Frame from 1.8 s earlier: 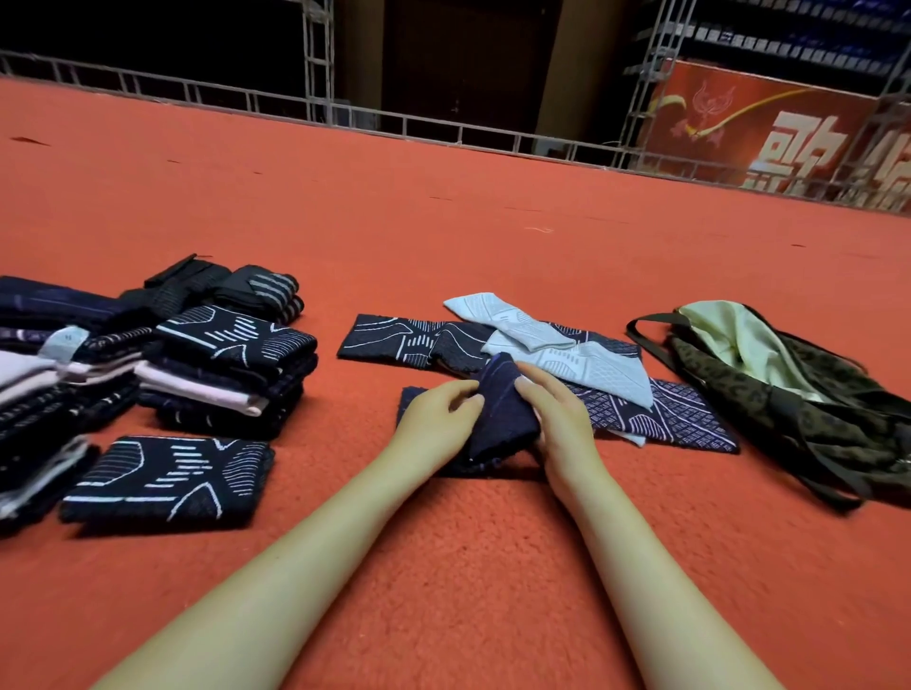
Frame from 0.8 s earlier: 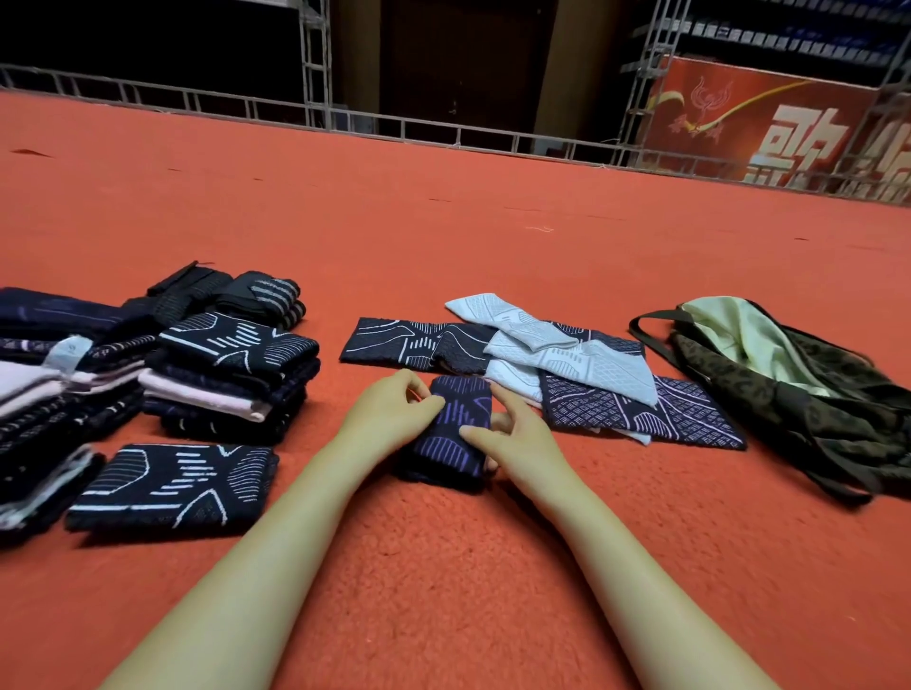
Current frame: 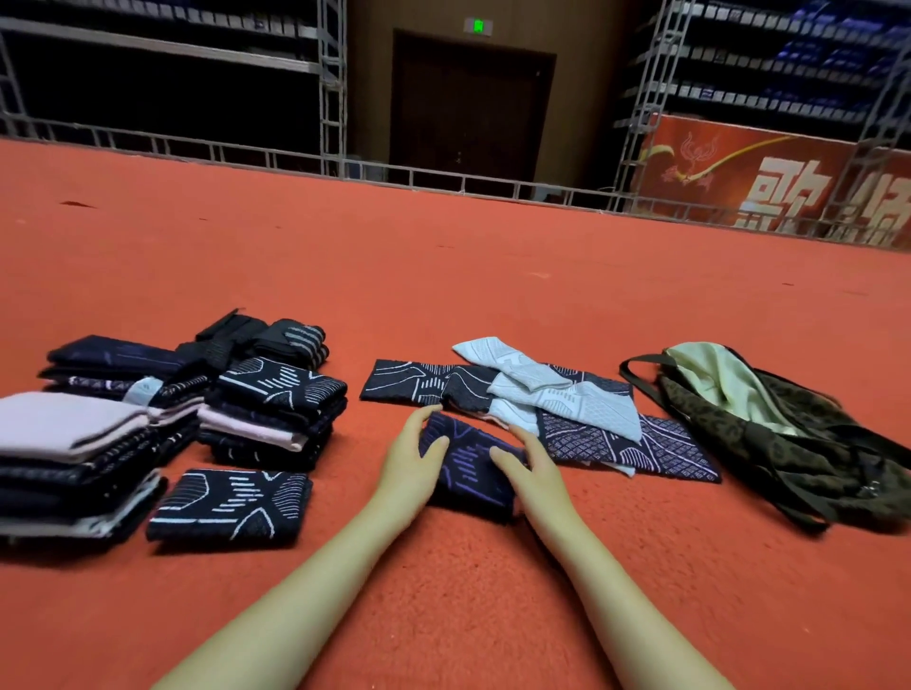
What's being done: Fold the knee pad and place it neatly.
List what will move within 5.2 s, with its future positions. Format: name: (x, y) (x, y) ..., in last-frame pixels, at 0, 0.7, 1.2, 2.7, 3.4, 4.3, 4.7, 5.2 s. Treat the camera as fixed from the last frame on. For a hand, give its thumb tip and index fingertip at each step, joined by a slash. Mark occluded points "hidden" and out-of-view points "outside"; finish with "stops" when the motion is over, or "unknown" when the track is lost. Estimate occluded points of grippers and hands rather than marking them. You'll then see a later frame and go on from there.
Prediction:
navy knee pad with purple pattern: (471, 464) (251, 488) (229, 488) stops
black knee pad with pink pattern: (629, 445) (629, 445) (629, 445) (549, 430) (520, 458) (530, 468) (520, 462) (529, 463)
left hand: (440, 441)/(440, 407) (215, 515)/(203, 488) (365, 483)/(379, 462) (496, 397)/(505, 388) (448, 406)/(438, 394) (513, 453)/(524, 431) (505, 440)/(506, 411) (522, 453)/(516, 424)
right hand: (488, 452)/(498, 425) (282, 498)/(302, 465) (524, 464)/(531, 444) (595, 448)/(591, 438) (581, 462)/(596, 424) (555, 450)/(549, 439) (535, 475)/(527, 445) (551, 462)/(555, 425)

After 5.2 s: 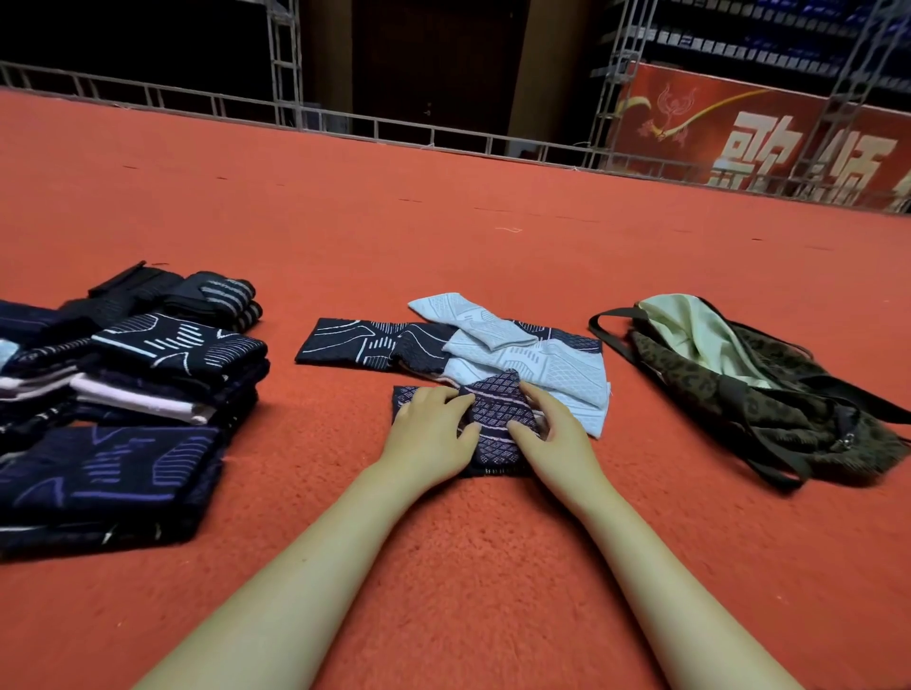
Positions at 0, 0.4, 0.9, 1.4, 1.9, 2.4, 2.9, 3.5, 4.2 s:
black knee pad with pink pattern: (487, 427) (505, 430) (461, 434) (477, 439) (468, 421) (304, 433) (126, 466) (106, 455) (106, 455)
light grey knee pad: (538, 364) (538, 364) (538, 364) (538, 364) (538, 364) (538, 364) (538, 364) (538, 364) (500, 360)
left hand: (478, 417)/(473, 385) (499, 407)/(503, 378) (439, 400)/(428, 368) (457, 371)/(448, 351) (438, 390)/(436, 361) (254, 396)/(263, 337) (56, 489)/(69, 494) (406, 426)/(417, 385) (450, 389)/(440, 347)
right hand: (511, 425)/(516, 384) (530, 392)/(515, 377) (471, 441)/(480, 404) (508, 441)/(483, 390) (489, 433)/(505, 390) (347, 437)/(362, 382) (196, 436)/(216, 438) (539, 418)/(545, 402) (539, 368)/(531, 355)

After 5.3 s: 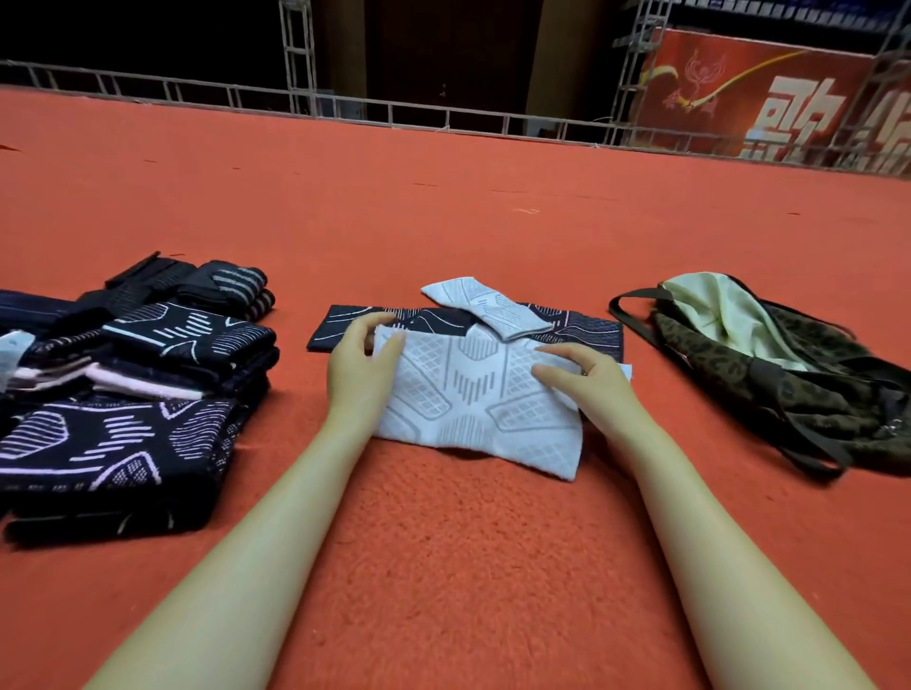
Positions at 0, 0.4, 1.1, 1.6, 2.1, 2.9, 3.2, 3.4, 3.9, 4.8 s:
light grey knee pad: (477, 396) (470, 388) (478, 387) (465, 391) (471, 390) (457, 392) (449, 396) (452, 400) (453, 405) (131, 445)
left hand: (397, 337)/(393, 313) (378, 351)/(379, 320) (452, 396)/(453, 371) (431, 380)/(440, 351) (460, 393)/(457, 359) (439, 334)/(470, 346) (421, 374)/(411, 341) (428, 383)/(419, 342) (419, 378)/(428, 351) (53, 473)/(68, 465)
right hand: (532, 367)/(531, 351) (547, 358)/(558, 344) (516, 358)/(517, 330) (481, 403)/(486, 360) (486, 390)/(487, 362) (467, 398)/(449, 367) (456, 395)/(474, 358) (456, 408)/(451, 379) (471, 407)/(462, 366) (170, 438)/(231, 388)

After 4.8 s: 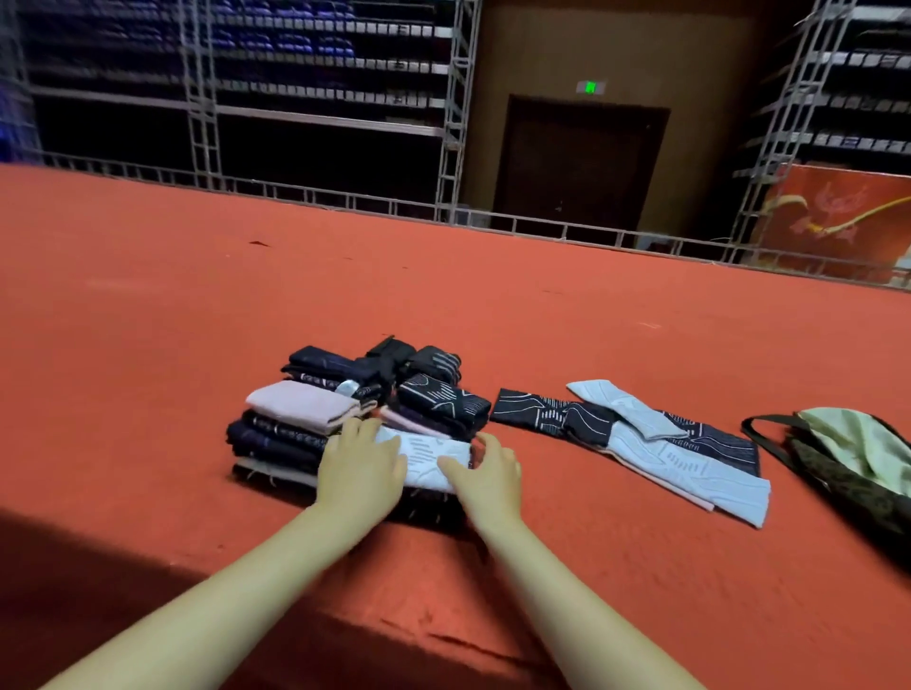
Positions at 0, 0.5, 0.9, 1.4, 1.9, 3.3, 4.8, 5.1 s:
light grey knee pad: (689, 471) (689, 471) (682, 463) (677, 458) (658, 454) (636, 490) (664, 482) (652, 485)
left hand: (396, 466)/(390, 465) (556, 440)/(559, 427) (615, 477)/(615, 465) (619, 464)/(615, 437) (623, 443)/(639, 431) (613, 464)/(627, 455) (661, 491)/(655, 456) (654, 456)/(644, 432)
right hand: (443, 460)/(470, 436) (642, 481)/(638, 474) (675, 483)/(673, 469) (687, 465)/(677, 458) (706, 451)/(692, 441) (681, 453)/(675, 448) (682, 468)/(672, 449) (661, 476)/(647, 457)

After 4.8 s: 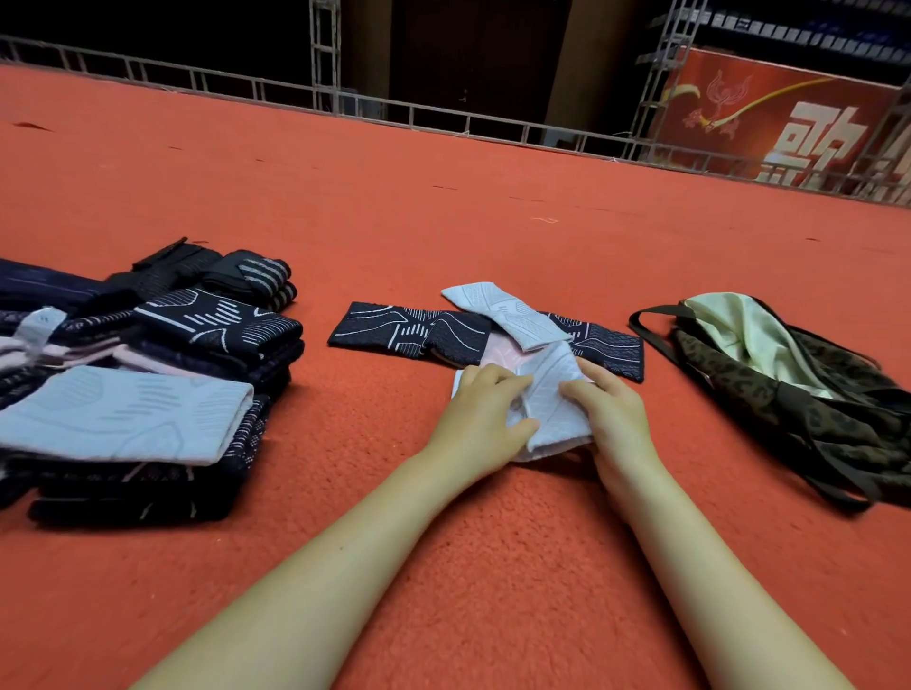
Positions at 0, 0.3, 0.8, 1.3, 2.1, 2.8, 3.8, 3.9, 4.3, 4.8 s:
light grey knee pad: (538, 404) (523, 410) (492, 411) (496, 406) (179, 398) (128, 395) stops
pale pink knee pad: (504, 353) (504, 353) (504, 353) (504, 353) (504, 353) (504, 353) (551, 395) (540, 396) (514, 401) (514, 394)
left hand: (534, 417)/(530, 372) (525, 374)/(516, 344) (465, 386)/(463, 349) (467, 385)/(448, 334) (98, 399)/(118, 360) (446, 391)/(463, 363) (480, 369)/(499, 358) (472, 352)/(490, 344) (469, 350)/(479, 345) (434, 358)/(446, 314)
right hand: (558, 386)/(548, 362) (533, 399)/(518, 376) (508, 396)/(529, 368) (516, 422)/(504, 379) (156, 402)/(202, 369) (557, 416)/(561, 397) (597, 354)/(587, 332) (577, 362)/(580, 340) (575, 371)/(573, 351) (568, 393)/(604, 354)

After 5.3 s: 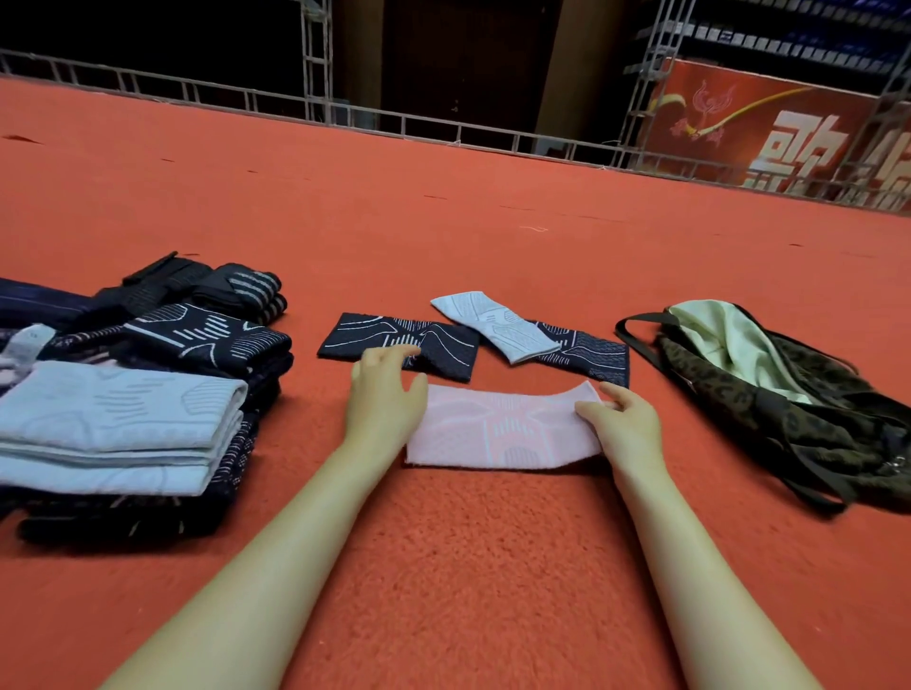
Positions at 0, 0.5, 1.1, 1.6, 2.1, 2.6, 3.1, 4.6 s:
pale pink knee pad: (501, 428) (483, 425) (491, 426) (509, 416) (480, 433) (469, 417) (305, 317) (163, 394)
left hand: (415, 378)/(415, 348) (464, 413)/(473, 390) (489, 423)/(488, 387) (498, 429)/(499, 388) (457, 402)/(451, 358) (452, 369)/(444, 342) (180, 256)/(201, 212) (379, 389)/(380, 369)
right hand: (581, 407)/(588, 381) (497, 406)/(486, 406) (510, 433)/(503, 401) (524, 392)/(521, 369) (487, 429)/(498, 387) (485, 435)/(483, 362) (293, 358)/(310, 323) (440, 376)/(444, 343)

